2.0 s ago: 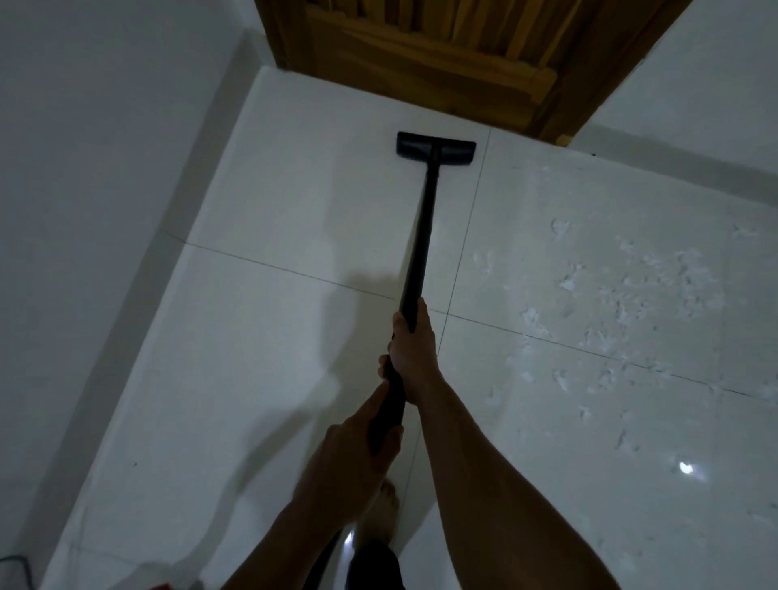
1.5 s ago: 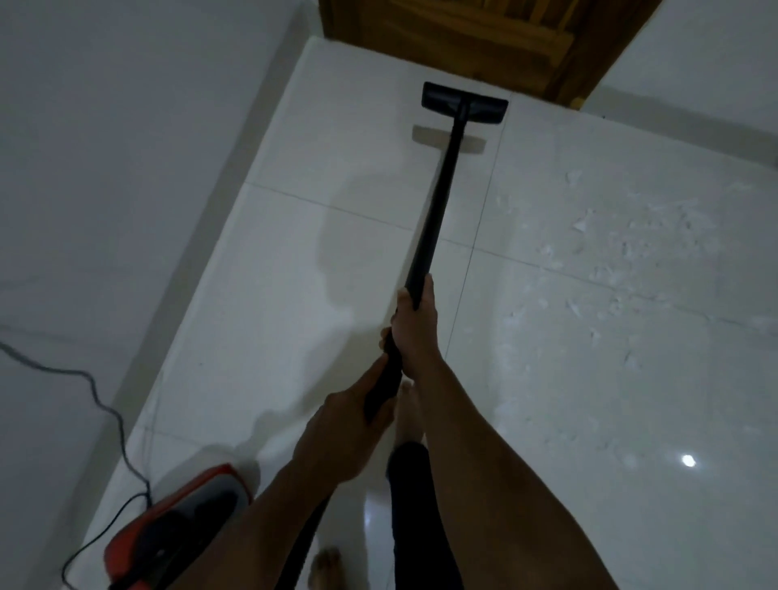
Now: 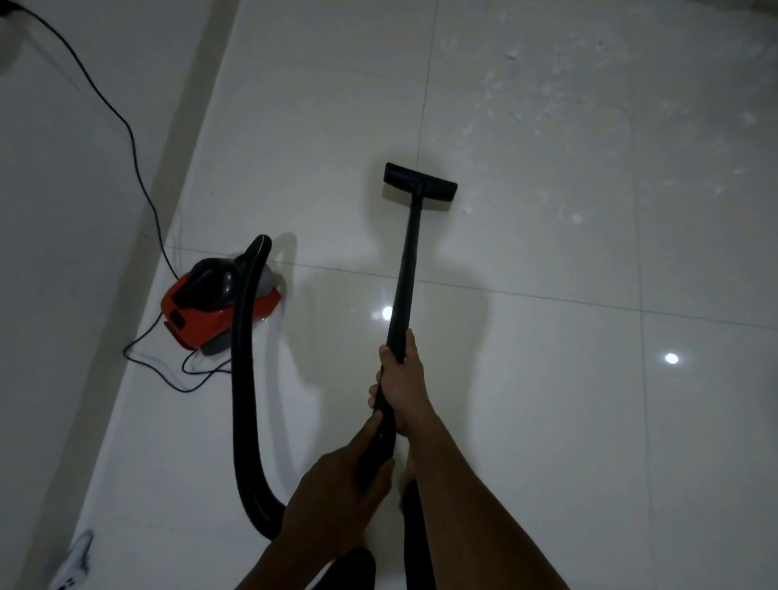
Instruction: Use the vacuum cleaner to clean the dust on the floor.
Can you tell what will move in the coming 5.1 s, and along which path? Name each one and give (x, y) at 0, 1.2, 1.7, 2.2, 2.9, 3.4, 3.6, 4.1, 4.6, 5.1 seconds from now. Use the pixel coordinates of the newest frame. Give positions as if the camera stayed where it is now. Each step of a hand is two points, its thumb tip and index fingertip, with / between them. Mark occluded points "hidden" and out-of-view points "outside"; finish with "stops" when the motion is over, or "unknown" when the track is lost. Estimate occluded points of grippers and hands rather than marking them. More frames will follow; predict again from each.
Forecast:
black vacuum cleaner wand with floor nozzle: (405, 282) (445, 176) (429, 96) (420, 23) outside outside outside outside outside outside
left hand: (390, 457)/(382, 398) (445, 285)/(439, 248) (418, 180)/(417, 147) (403, 82)/(404, 40) outside outside outside outside outside outside
right hand: (383, 350)/(408, 328) (423, 236)/(436, 227) (408, 156)/(422, 152) (401, 89)/(413, 90) outside outside outside outside outside outside

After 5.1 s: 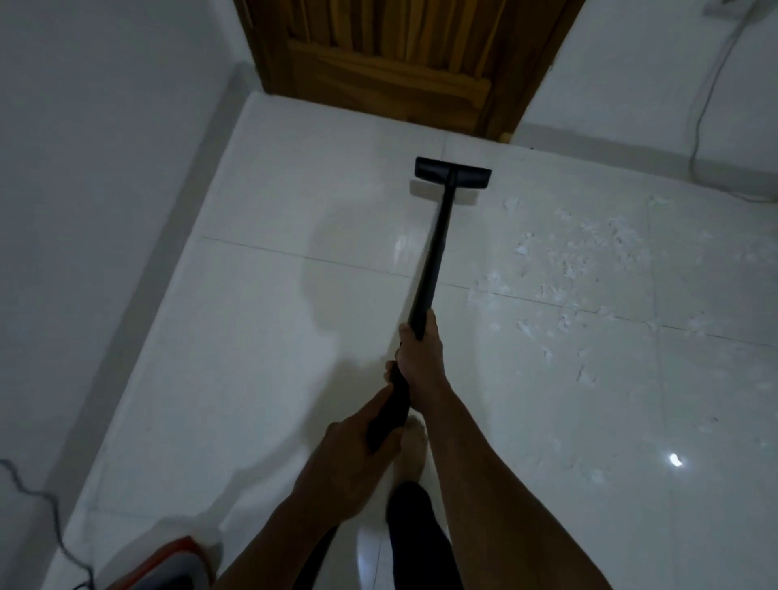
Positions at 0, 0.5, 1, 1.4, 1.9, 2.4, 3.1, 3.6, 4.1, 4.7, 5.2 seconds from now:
black vacuum cleaner wand with floor nozzle: (430, 270) (398, 574) outside outside outside outside outside (522, 552) (538, 419) (548, 269) (503, 189)
left hand: (400, 421)/(404, 372) outside outside outside outside outside outside outside outside/(548, 573) (591, 403)/(578, 361) (516, 283)/(499, 257)
right hand: (403, 327)/(421, 309) outside/(393, 580) outside outside outside outside outside outside/(501, 558) (506, 483)/(517, 452) (519, 328)/(525, 311) (484, 243)/(493, 233)

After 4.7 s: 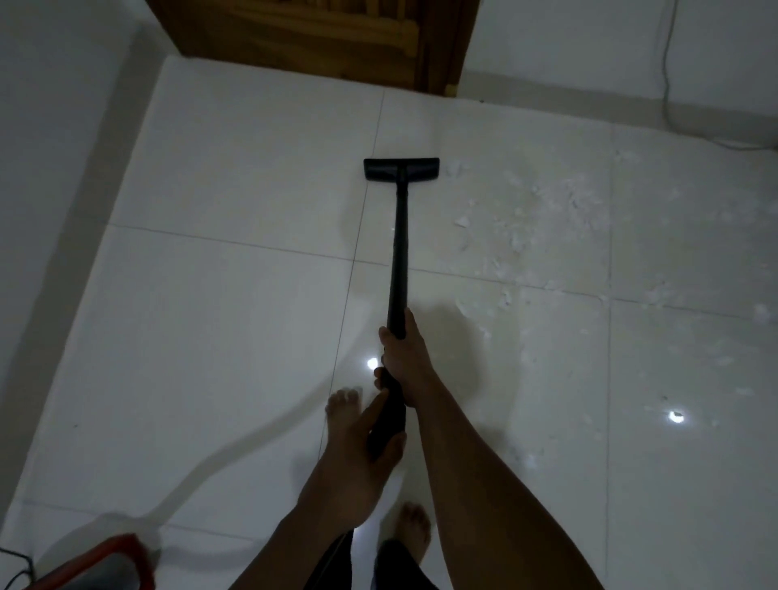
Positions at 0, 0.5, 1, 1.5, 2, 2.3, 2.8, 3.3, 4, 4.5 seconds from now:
black vacuum cleaner wand with floor nozzle: (400, 265) (370, 167) (358, 143) (370, 210) (388, 443) outside outside outside outside outside
left hand: (407, 429)/(396, 382) (357, 284)/(350, 252) (332, 255)/(327, 223) (336, 384)/(327, 332) outside outside outside outside outside outside
right hand: (383, 330)/(401, 307) (360, 230)/(378, 216) (345, 211)/(367, 195) (342, 283)/(375, 259) (347, 508)/(393, 458) outside outside outside outside outside

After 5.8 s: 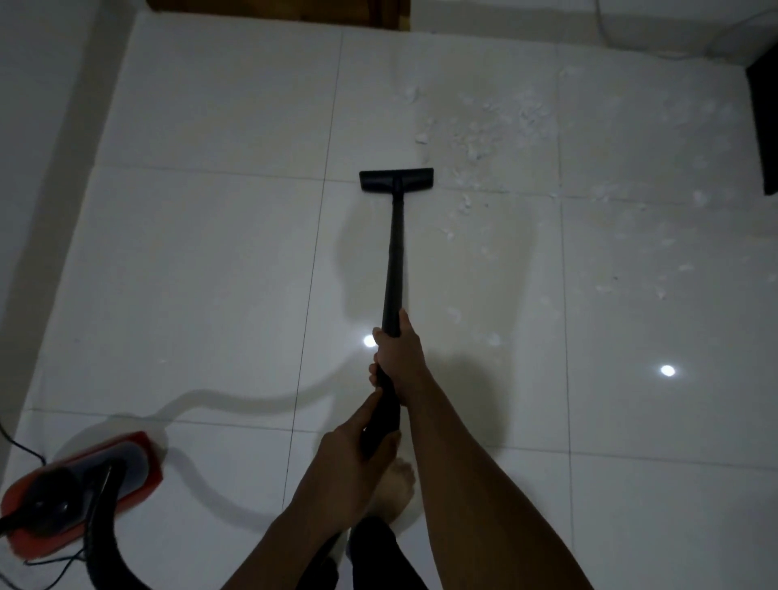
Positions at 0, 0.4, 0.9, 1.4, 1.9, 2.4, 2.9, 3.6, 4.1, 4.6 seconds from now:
black vacuum cleaner wand with floor nozzle: (395, 270) (418, 209) (399, 114) (389, 46) (388, 20) (388, 19) (386, 68) (350, 372) outside outside
left hand: (393, 428)/(389, 385) (415, 343)/(405, 303) (393, 224)/(384, 196) (381, 127)/(373, 94) (379, 86)/(373, 67) (380, 78)/(374, 58) (369, 212)/(359, 169) outside/(302, 541) outside outside
right hand: (376, 331)/(398, 308) (394, 276)/(417, 258) (384, 183)/(401, 171) (378, 115)/(395, 109) (377, 82)/(386, 82) (378, 71)/(388, 75) (371, 148)/(391, 134) (331, 427)/(368, 395) outside outside

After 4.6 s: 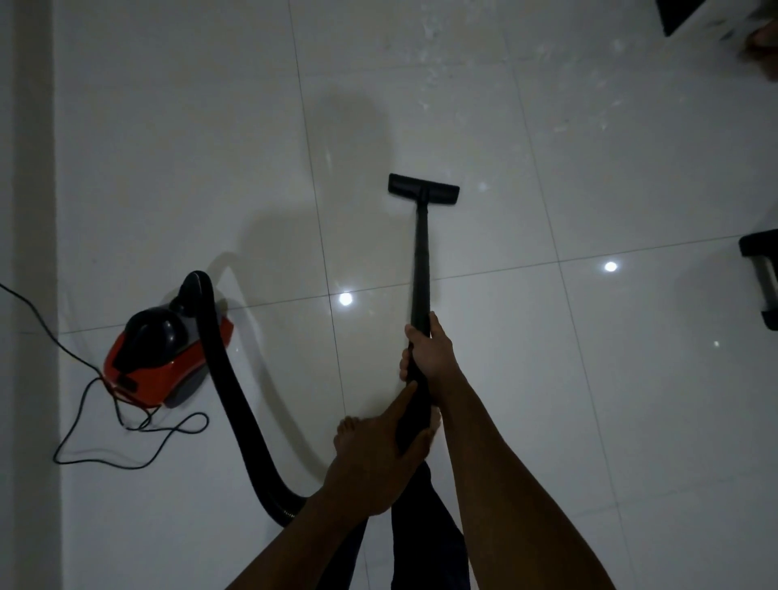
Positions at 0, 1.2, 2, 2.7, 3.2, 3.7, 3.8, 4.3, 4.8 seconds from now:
black vacuum cleaner wand with floor nozzle: (422, 274) (450, 159) (451, 58) outside outside outside outside outside outside
left hand: (435, 427)/(420, 375) (476, 265)/(458, 232) (486, 134)/(460, 127) (413, 59)/(399, 40) outside outside outside outside outside
right hand: (407, 331)/(428, 313) (434, 219)/(448, 208) (438, 123)/(448, 116) (384, 54)/(398, 51) outside outside outside outside outside

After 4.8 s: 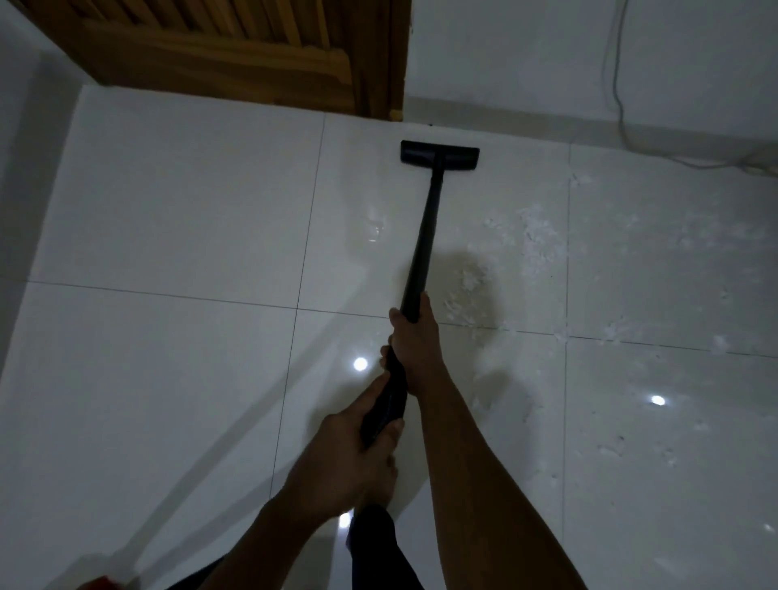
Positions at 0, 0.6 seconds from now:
black vacuum cleaner wand with floor nozzle: (423, 251) (395, 240)
left hand: (397, 417)/(391, 360) (379, 404)/(367, 351)
right hand: (393, 314)/(413, 293) (374, 299)/(387, 281)

